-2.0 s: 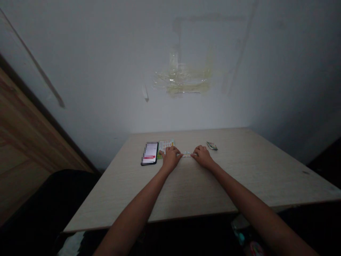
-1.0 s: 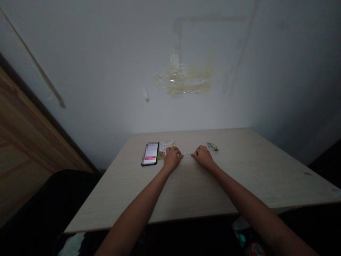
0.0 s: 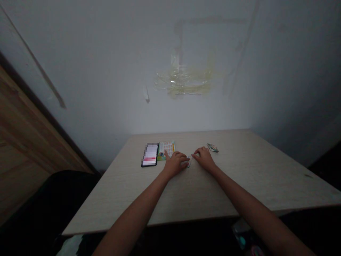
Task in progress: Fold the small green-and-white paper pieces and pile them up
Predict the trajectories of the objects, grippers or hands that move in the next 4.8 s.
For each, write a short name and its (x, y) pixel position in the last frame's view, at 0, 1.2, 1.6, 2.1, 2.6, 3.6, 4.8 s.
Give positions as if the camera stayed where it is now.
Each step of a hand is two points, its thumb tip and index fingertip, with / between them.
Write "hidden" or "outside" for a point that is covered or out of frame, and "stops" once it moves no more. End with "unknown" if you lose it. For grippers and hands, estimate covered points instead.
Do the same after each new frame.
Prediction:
right hand: (193, 154)/(195, 154) (191, 158)/(190, 158) (191, 156)/(190, 155) (191, 154)/(189, 152) (190, 156)/(190, 152) (190, 160)/(190, 152) (192, 161)/(190, 155)

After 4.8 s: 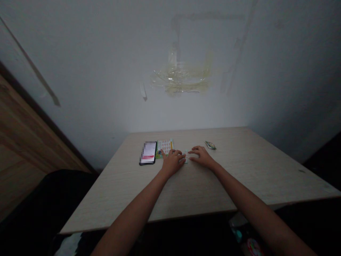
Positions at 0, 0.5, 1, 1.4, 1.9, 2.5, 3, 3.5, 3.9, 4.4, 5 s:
right hand: (190, 159)/(189, 153) (190, 158)/(189, 157) (190, 154)/(189, 153) (190, 152)/(189, 151) (190, 152)/(188, 149) (189, 156)/(187, 156) (190, 160)/(187, 161) (190, 165)/(188, 167) (191, 162)/(188, 163) (190, 158)/(188, 157) (190, 152)/(188, 149)

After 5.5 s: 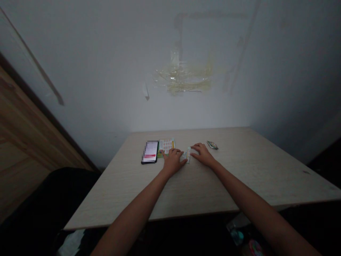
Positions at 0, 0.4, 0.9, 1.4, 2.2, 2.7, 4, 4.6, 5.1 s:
right hand: (191, 154)/(190, 148) (191, 152)/(190, 150) (192, 152)/(192, 153) (190, 153)/(189, 154) (190, 154)/(189, 152) (190, 154)/(189, 152) (193, 154)/(190, 154) (195, 157)/(191, 157) (192, 158)/(191, 157)

